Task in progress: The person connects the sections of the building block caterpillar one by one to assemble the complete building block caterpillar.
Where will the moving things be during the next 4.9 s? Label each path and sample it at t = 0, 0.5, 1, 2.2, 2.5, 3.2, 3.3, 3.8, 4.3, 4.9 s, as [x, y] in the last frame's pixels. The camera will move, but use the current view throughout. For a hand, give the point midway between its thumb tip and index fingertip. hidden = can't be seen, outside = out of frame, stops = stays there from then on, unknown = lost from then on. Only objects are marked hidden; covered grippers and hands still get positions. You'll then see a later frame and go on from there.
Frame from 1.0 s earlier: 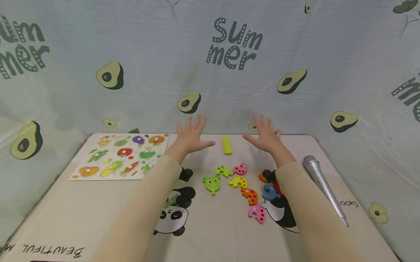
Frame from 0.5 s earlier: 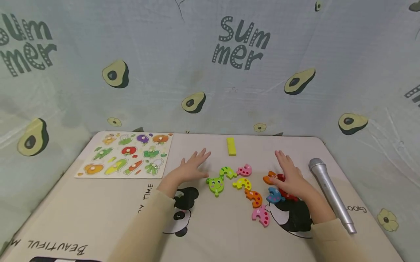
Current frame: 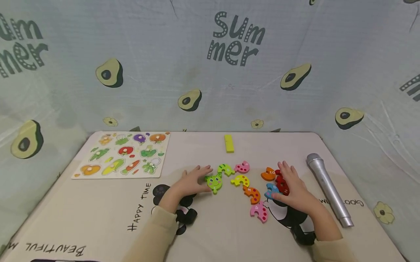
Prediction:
red caterpillar body block: [282, 187] [282, 187] [282, 187] [286, 188] [284, 184] [214, 188] [210, 189] stops
right hand: [272, 177] [279, 177] [279, 185] [282, 190] [280, 185] [212, 188] [208, 189] [204, 189] stops

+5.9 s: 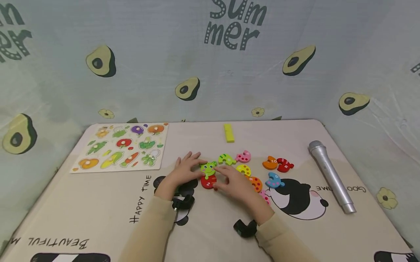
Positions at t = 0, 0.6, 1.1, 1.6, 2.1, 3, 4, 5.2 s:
orange spotted caterpillar block: [256, 183] [256, 183] [254, 184] [252, 187] [230, 186] [217, 187] stops
right hand: [211, 176] [249, 182] [246, 185] [243, 186] [222, 185] [211, 186] [212, 187] [252, 196]

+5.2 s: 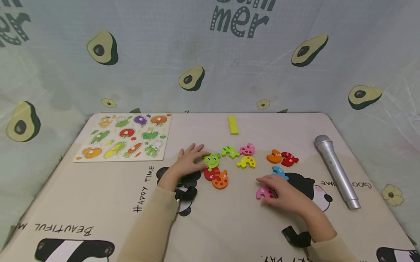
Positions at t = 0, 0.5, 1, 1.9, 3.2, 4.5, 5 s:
pink spotted caterpillar block: [265, 193] [264, 193] [257, 191] [229, 171] stops
right hand: [255, 190] [256, 195] [248, 192] [221, 173] [223, 172] [230, 152] [225, 153]

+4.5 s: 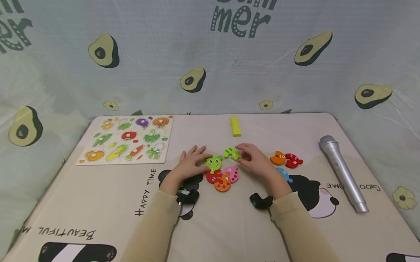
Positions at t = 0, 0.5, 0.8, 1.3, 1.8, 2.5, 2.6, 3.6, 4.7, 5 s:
green spotted caterpillar block: [232, 154] [232, 154] [233, 153] [242, 160] [240, 165] stops
right hand: [233, 154] [228, 154] [227, 154] [233, 160] [232, 166] [231, 167] [231, 166] [244, 158] [274, 175] [274, 175]

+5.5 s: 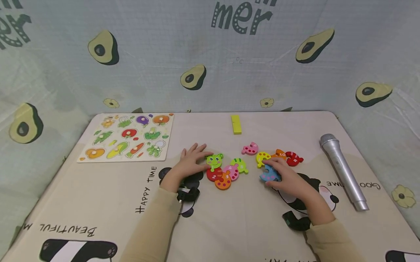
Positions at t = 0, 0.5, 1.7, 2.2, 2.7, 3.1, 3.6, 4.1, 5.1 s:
blue caterpillar body block: [270, 174] [250, 171] stops
right hand: [261, 172] [242, 171] [242, 169] [243, 170] [243, 172] [252, 163] [258, 162] [255, 164] [257, 166]

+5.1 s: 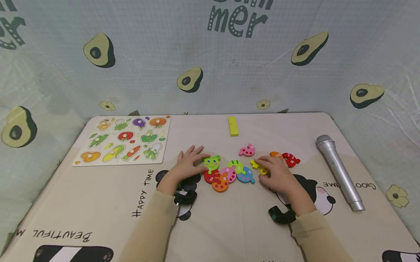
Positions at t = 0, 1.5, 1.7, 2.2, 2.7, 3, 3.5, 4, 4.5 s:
yellow spotted caterpillar block: [259, 167] [257, 180] stops
right hand: [254, 168] [249, 179] [249, 181] [249, 181] [250, 180] [260, 169] [278, 160] [281, 162] [284, 163]

